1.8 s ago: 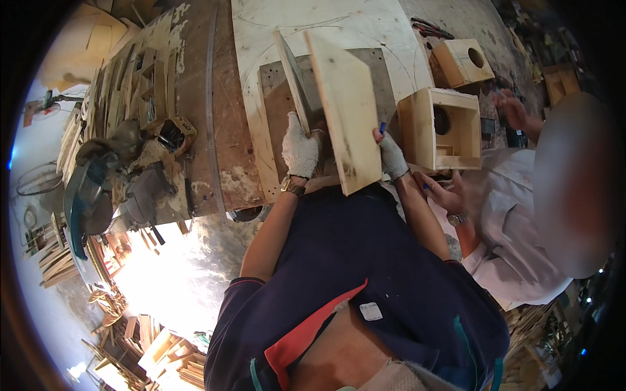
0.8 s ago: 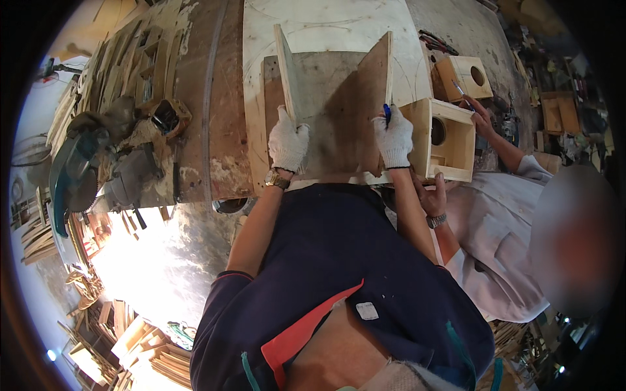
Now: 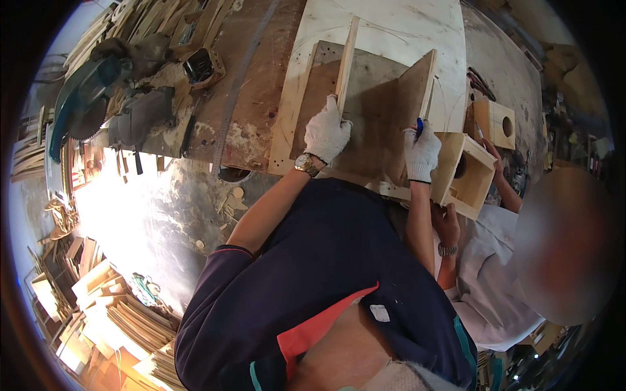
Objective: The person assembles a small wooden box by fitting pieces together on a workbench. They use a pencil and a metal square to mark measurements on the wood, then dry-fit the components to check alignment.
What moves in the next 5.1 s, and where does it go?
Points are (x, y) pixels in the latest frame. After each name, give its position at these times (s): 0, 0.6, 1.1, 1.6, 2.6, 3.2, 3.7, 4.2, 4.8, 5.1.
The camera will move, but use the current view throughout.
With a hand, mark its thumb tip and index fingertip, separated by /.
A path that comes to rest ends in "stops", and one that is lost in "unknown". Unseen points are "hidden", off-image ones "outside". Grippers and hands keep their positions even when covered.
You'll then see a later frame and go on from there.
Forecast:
light plywood panel with angled corners: (346, 66) (341, 70) (336, 71) (336, 70) (327, 69) (321, 67) (322, 65) (321, 66) (316, 69) (316, 70)
plywood panel with one grey face: (413, 112) (410, 104) (406, 105) (405, 107) (406, 103) stops
blue and silver marker pen: (419, 127) (415, 124) (412, 121) (408, 121) (401, 124) (399, 119) (399, 120) (398, 121) stops
left hand: (344, 122)/(330, 100) (341, 121)/(328, 97) (340, 120)/(325, 94) (340, 120)/(325, 96) (330, 123)/(315, 99) (327, 120)/(306, 93) (327, 121)/(308, 93) (329, 121)/(309, 93) (323, 120)/(301, 95) (324, 122)/(301, 98)
right hand: (410, 126)/(416, 126) (404, 123)/(413, 128) (402, 121)/(410, 125) (402, 122)/(409, 126) (394, 124)/(403, 129) (392, 123)/(400, 127) stops

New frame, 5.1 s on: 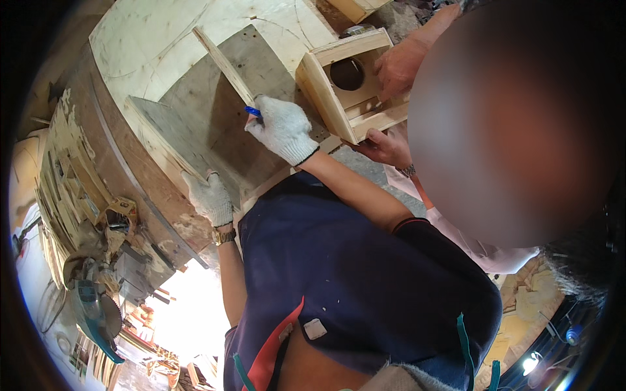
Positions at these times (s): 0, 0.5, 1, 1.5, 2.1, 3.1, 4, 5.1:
light plywood panel with angled corners: (169, 137) (170, 141) (177, 135) (213, 130) stops
blue and silver marker pen: (253, 111) (258, 117) (254, 112) (243, 112) (242, 112) (241, 112) (241, 113) (253, 107)
left hand: (209, 170)/(180, 172) (212, 174)/(183, 178) (219, 154)/(185, 145) (342, 154)/(346, 123) (356, 137)/(332, 84) (357, 132)/(324, 70) (348, 128)/(323, 72) (243, 134)/(206, 123)
right hand: (250, 118)/(260, 114) (253, 121)/(262, 116) (249, 118)/(259, 112) (241, 123)/(250, 112) (240, 122)/(253, 112) (239, 126)/(250, 113) (241, 120)/(249, 108) (248, 116)/(256, 108)

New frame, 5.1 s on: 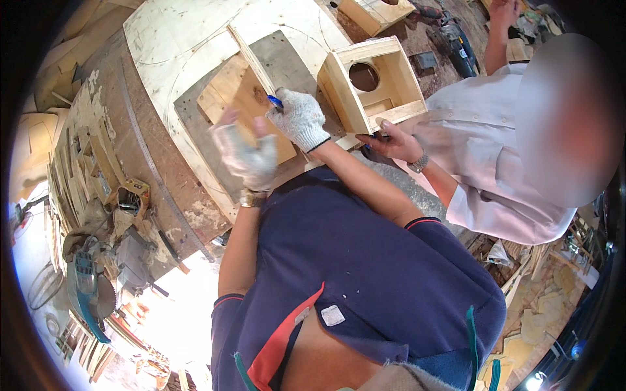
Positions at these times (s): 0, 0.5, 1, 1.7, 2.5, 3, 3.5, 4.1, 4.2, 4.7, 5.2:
left hand: (266, 119)/(234, 105) (280, 140)/(232, 132) (282, 141)/(245, 130) (281, 142)/(247, 129) (281, 143)/(247, 130) (282, 142)/(248, 130) (281, 142)/(247, 129) (281, 142)/(247, 130) (281, 142)/(248, 129) (276, 142)/(248, 130) (275, 141)/(248, 130)

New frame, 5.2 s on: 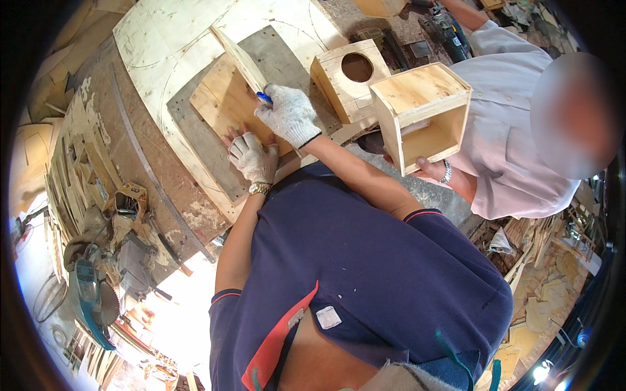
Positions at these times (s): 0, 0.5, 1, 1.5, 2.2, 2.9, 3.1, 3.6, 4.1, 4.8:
plywood panel with one grey face: (248, 75) (251, 75) (251, 75) (251, 73) (251, 74) (260, 70) (258, 68) (256, 70) (249, 88) (204, 139)
blue and silver marker pen: (265, 98) (266, 98) (267, 98) (266, 98) (267, 97) (278, 90) (276, 92) (274, 93) (287, 75) hidden
left hand: (272, 136)/(243, 126) (271, 136)/(244, 126) (272, 134)/(244, 127) (272, 134)/(244, 125) (272, 137)/(245, 127) (275, 137)/(246, 123) (273, 137)/(245, 123) (271, 136)/(247, 126) (239, 138)/(238, 131) (203, 186)/(193, 192)
right hand: (260, 108)/(268, 100) (261, 106)/(269, 99) (261, 106)/(269, 99) (260, 106)/(269, 100) (260, 105)/(269, 102) (268, 97)/(278, 96) (267, 98)/(277, 96) (266, 100)/(275, 97) (270, 84)/(280, 98) (379, 33)/(371, 19)

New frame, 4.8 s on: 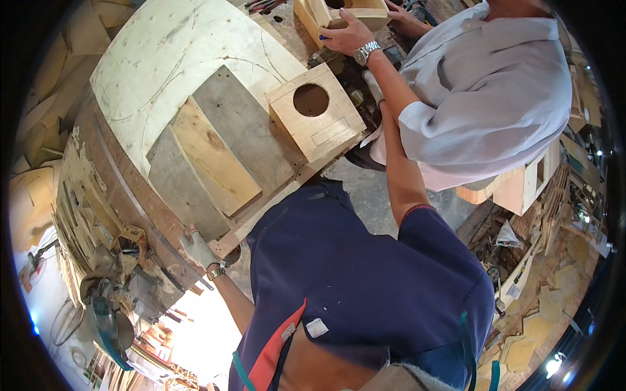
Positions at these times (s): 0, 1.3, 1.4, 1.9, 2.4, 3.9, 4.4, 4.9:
blue and silver marker pen: hidden (346, 141) (362, 136) (355, 112) (357, 112) (344, 206) (420, 111) (343, 86)
left hand: (192, 225)/(186, 229) (314, 148)/(307, 127) (315, 146)/(307, 125) (310, 143)/(302, 129) (310, 146)/(303, 129) (322, 180)/(330, 184) (373, 175)/(370, 153) (376, 160)/(368, 131)
right hand: (342, 46)/(330, 33) (318, 148)/(348, 123) (340, 136)/(352, 120) (351, 122)/(349, 117) (353, 121)/(349, 114) (354, 207)/(345, 219) (403, 134)/(402, 119) (333, 84)/(328, 85)

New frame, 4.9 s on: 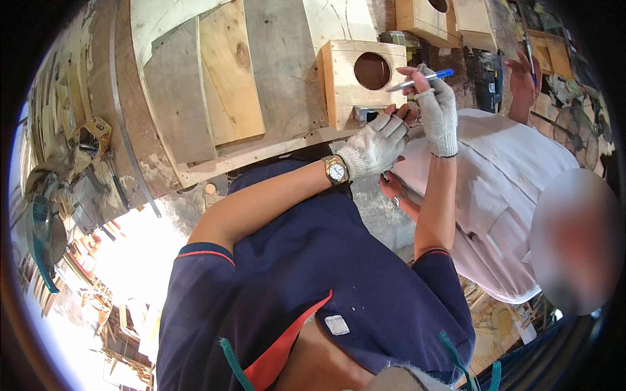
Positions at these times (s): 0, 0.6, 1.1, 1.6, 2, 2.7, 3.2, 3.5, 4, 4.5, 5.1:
blue and silver marker pen: (421, 80) (381, 86) (438, 110) (397, 130) (385, 127) (390, 127) (427, 167) (412, 95) (379, 90) (375, 90) (401, 94)
rectangular metal frame: (377, 113) (374, 113) (376, 114) (355, 115) (335, 105) (335, 104) (377, 114) (374, 114) (375, 116) (375, 116) (380, 116)
small blue pen cap: hidden hidden hidden (306, 122) (297, 114) (295, 112) hidden hidden hidden hidden hidden
left hand: (395, 159)/(404, 129) (397, 161)/(403, 132) (391, 164)/(393, 146) (331, 128)/(319, 118) (323, 116)/(305, 112) (320, 114)/(304, 112) (375, 169)/(370, 150) (385, 168)/(387, 144) (385, 165)/(393, 142) stops
right hand: (415, 73)/(404, 69) (379, 80)/(379, 84) (437, 114)/(431, 109) (375, 124)/(388, 127) (366, 120)/(376, 123) (371, 119)/(383, 122) (425, 177)/(427, 148) (418, 89)/(411, 92) (376, 83)/(378, 87) (373, 85)/(375, 86) (399, 89)/(401, 91)

